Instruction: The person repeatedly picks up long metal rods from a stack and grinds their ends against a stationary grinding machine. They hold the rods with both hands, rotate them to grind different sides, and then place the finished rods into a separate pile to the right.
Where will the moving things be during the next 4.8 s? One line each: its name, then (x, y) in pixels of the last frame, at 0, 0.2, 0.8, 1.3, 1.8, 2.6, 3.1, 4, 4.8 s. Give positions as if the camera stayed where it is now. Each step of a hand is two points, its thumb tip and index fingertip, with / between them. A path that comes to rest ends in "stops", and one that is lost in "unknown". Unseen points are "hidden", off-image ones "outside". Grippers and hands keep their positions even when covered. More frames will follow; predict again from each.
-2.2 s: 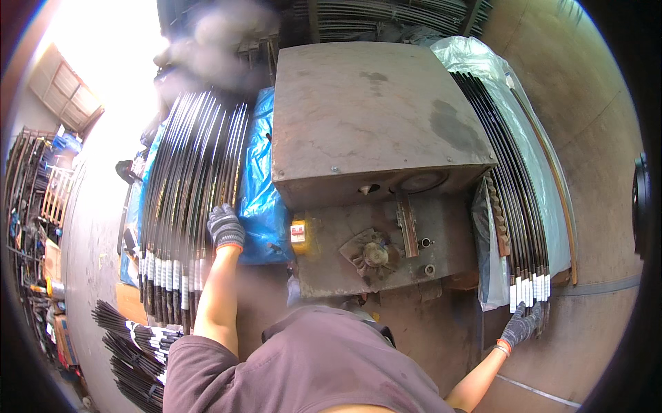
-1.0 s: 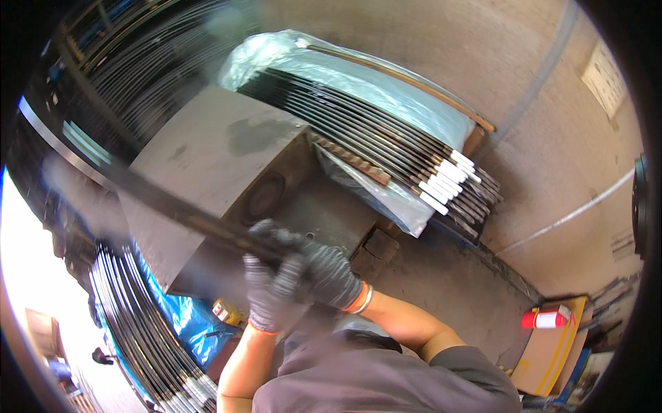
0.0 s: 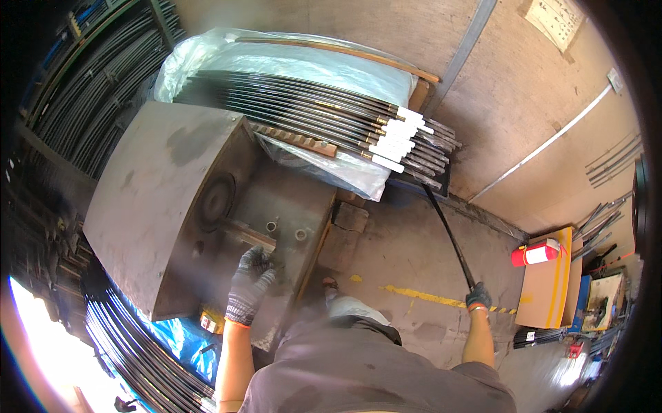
pair of long dark metal rods: (456, 248) (475, 233) (445, 234) (424, 203) (296, 254) (312, 266) (304, 267) stops
left hand: (271, 273)/(261, 250) (269, 281)/(257, 259) (265, 291)/(254, 272) (273, 230)/(277, 215) (204, 200)/(213, 198) (255, 228)/(258, 234) stops
right hand: (473, 294)/(477, 288) (487, 250)/(489, 244) (442, 257)/(445, 258) (436, 285)/(440, 281) (393, 311)/(398, 304) (343, 273)/(347, 272) (306, 253)/(311, 260) (302, 253)/(308, 258) (298, 252)/(302, 257)

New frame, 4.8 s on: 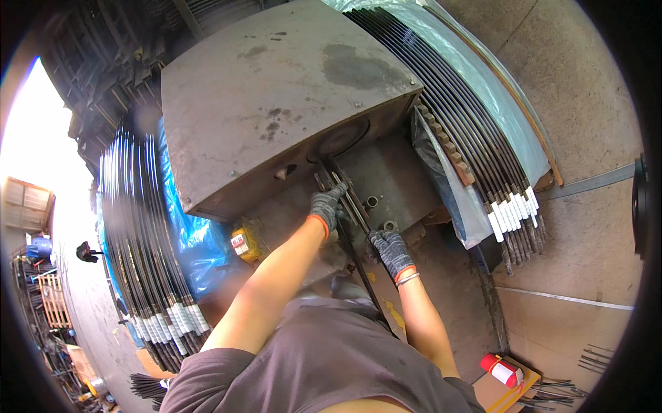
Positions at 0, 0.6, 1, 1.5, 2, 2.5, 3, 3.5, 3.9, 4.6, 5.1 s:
pair of long dark metal rods: (362, 253) (362, 253) (361, 252) (362, 253) (371, 266) (384, 250) (381, 243) stops
left hand: (345, 185)/(343, 190) (344, 184)/(341, 191) (345, 183)/(343, 189) (344, 183)/(343, 190) (328, 171)/(338, 183) (353, 189)/(345, 195) (349, 185)/(344, 197) stops
right hand: (370, 236)/(369, 241) (368, 236)/(370, 235) (368, 229)/(365, 234) (367, 232)/(371, 234) (370, 266)/(366, 265) (379, 247)/(377, 249) (373, 239)/(374, 239) (372, 232)/(377, 231) stops

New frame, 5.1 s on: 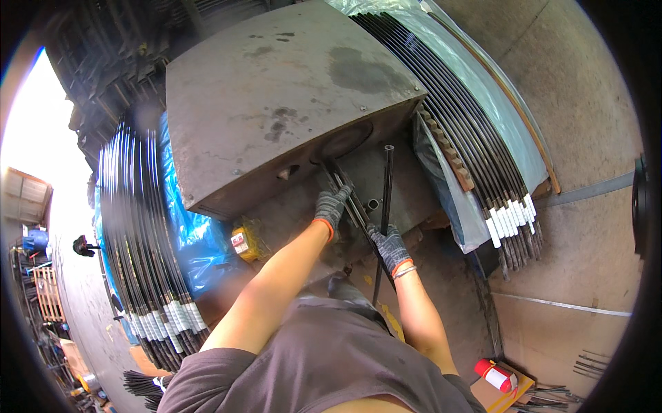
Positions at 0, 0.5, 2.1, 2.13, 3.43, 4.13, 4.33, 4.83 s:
pair of long dark metal rods: (379, 243) (377, 241) (333, 268) (333, 267) (346, 276) (341, 269) (348, 273) (378, 264)
left hand: (348, 188)/(344, 197) (349, 188)/(338, 196) (312, 204)/(320, 209) (312, 204)/(321, 209) (313, 183)/(318, 193) (312, 184)/(320, 188) (315, 187)/(322, 193) (367, 186)/(372, 196)
right hand: (370, 229)/(371, 231) (366, 231)/(369, 233) (332, 256)/(337, 254) (332, 256)/(337, 254) (338, 272)/(336, 274) (332, 269)/(333, 273) (358, 256)/(359, 262) (391, 266)/(384, 271)

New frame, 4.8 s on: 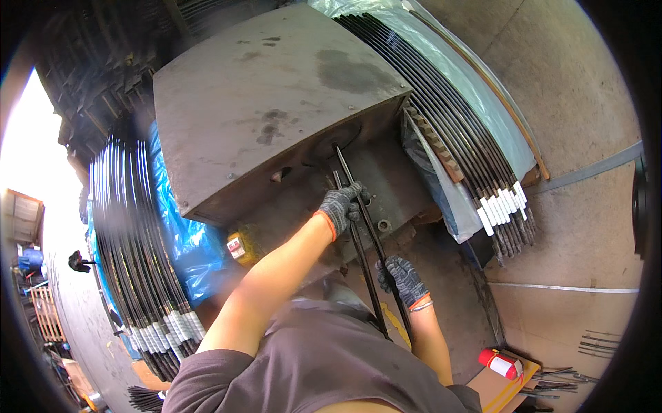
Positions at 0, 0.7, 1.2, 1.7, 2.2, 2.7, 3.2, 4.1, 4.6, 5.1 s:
pair of long dark metal rods: (374, 260) (379, 248) (382, 252) (401, 264) (402, 255) (404, 252) (388, 260) (375, 257) (340, 235) (454, 127)
left hand: (359, 185)/(363, 193) (352, 170)/(358, 179) (351, 165)/(357, 176) (361, 163)/(365, 173) (355, 157)/(359, 165) (354, 154)/(358, 163) (380, 204)/(391, 193) (386, 220)/(389, 214) (267, 126)/(290, 122) (344, 200)/(350, 186)
right hand: (388, 261)/(380, 267) (389, 249)/(392, 257) (389, 248)/(396, 247) (398, 271)/(393, 273) (395, 260)/(396, 262) (395, 259)/(400, 259) (387, 287)/(379, 292) (380, 299)/(369, 294) (424, 324)/(429, 321) (491, 229)/(506, 227)

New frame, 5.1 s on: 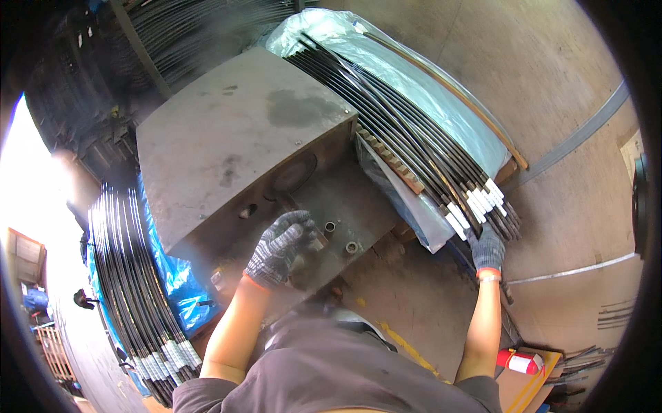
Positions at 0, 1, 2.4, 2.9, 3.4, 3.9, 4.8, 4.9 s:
pair of long dark metal rods: hidden hidden (167, 287) (131, 230) (452, 168) (485, 326) (458, 311) (458, 332)
pile of dark rods with white labels: (414, 129) (433, 126) (443, 125) stops
left hand: (295, 227)/(304, 214) (248, 264)/(251, 254) (177, 295)/(164, 293) (154, 233)/(152, 221) (251, 239)/(247, 210) (283, 239)/(282, 224) (264, 253)/(263, 241) (272, 251)/(270, 239)
right hand: (468, 233)/(485, 228) (436, 176)/(452, 151) (447, 216)/(461, 197) (290, 253)/(285, 225) (424, 260)/(429, 261) (448, 373)/(452, 376) (446, 336)/(450, 337) (439, 349)/(441, 353)

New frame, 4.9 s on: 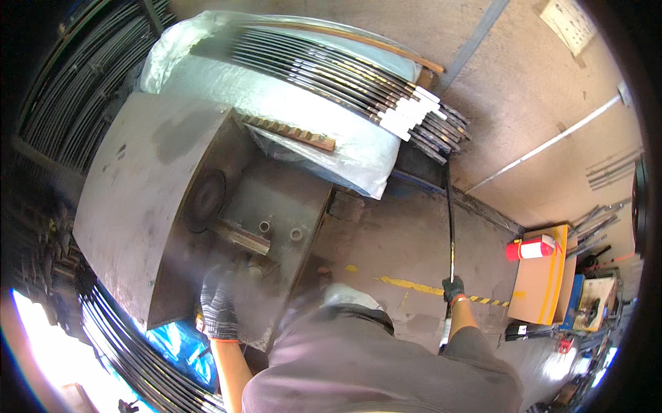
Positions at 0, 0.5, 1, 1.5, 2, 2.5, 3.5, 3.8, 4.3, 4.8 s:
pair of long dark metal rods: (452, 253) (382, 170) (287, 262) (306, 268) (301, 266) stops
left hand: (224, 280)/(217, 269) (234, 213)/(243, 193) (193, 222)/(199, 218) (242, 227)/(246, 234) stops
right hand: (442, 277)/(447, 280) (425, 279)/(431, 276) (374, 293)/(375, 282) (331, 266)/(336, 264) (306, 255)/(310, 262) (304, 257)/(308, 261) (298, 250)/(303, 255) (295, 251)/(299, 250) (291, 247)/(293, 249) (292, 247)/(298, 245)

